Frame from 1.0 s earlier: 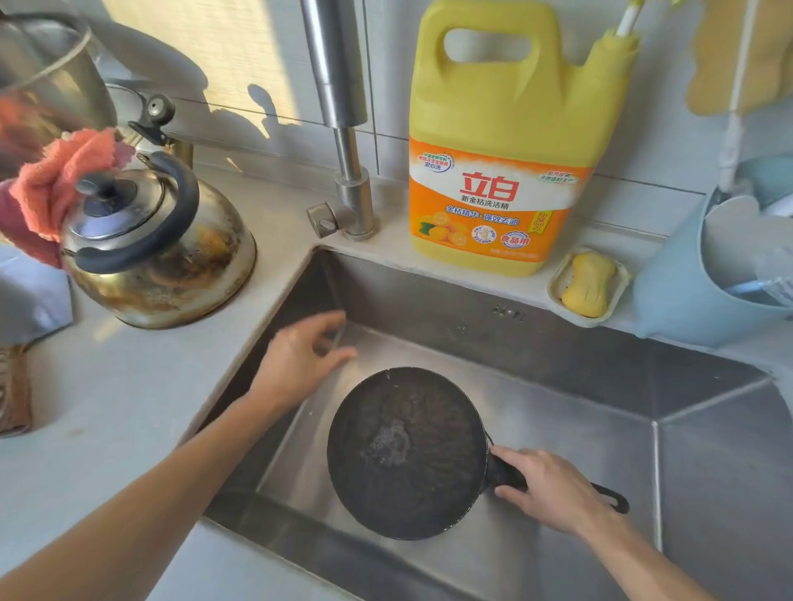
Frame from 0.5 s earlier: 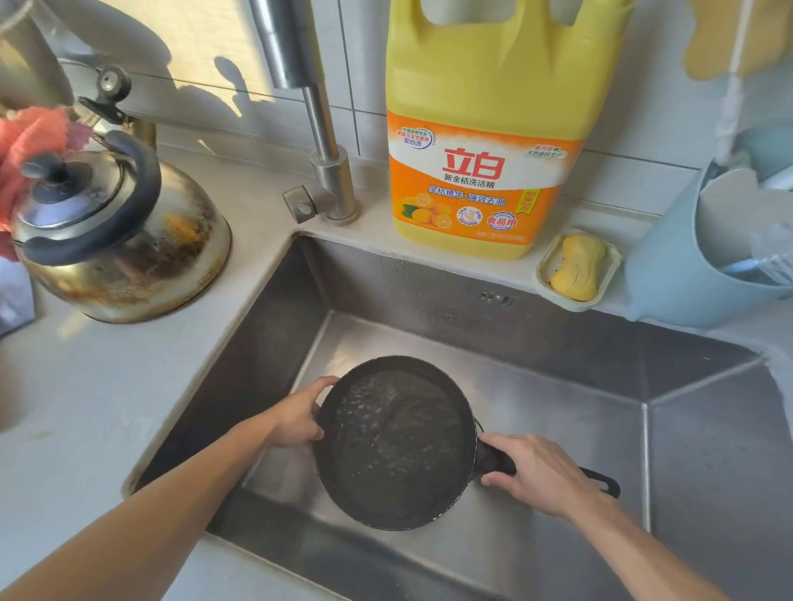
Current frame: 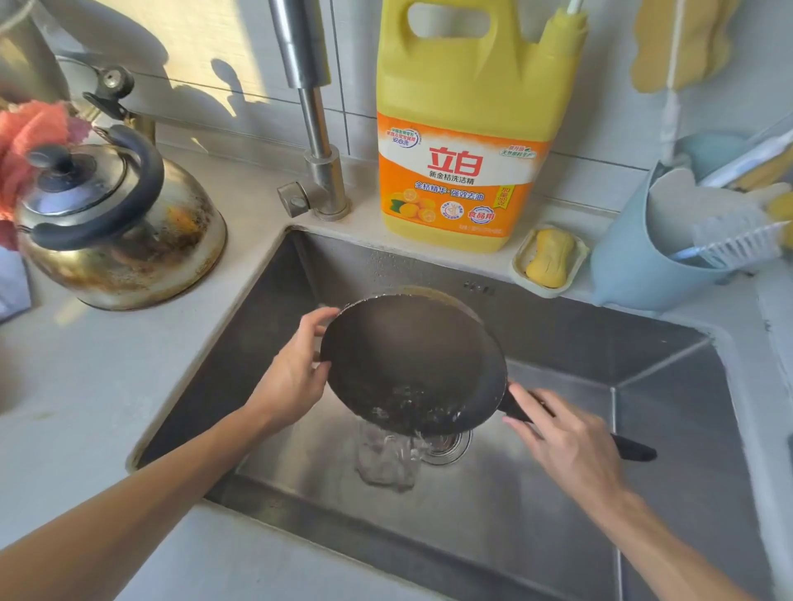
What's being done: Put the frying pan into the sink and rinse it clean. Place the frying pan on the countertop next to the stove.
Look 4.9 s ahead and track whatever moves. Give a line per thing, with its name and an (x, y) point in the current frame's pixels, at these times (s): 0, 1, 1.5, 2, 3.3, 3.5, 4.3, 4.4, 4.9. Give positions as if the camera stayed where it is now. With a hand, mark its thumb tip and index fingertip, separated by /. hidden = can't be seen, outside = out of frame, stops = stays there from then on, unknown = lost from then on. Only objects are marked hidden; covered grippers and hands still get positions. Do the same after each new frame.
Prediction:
black frying pan: (414, 362) (423, 331) (423, 399) (543, 382) hidden hidden hidden hidden hidden
left hand: (322, 362)/(341, 311) (304, 338)/(313, 266) (307, 381)/(337, 316) (233, 318)/(313, 181) unknown
right hand: (517, 412)/(519, 382) (543, 389)/(556, 352) (566, 450)/(554, 400) outside unknown

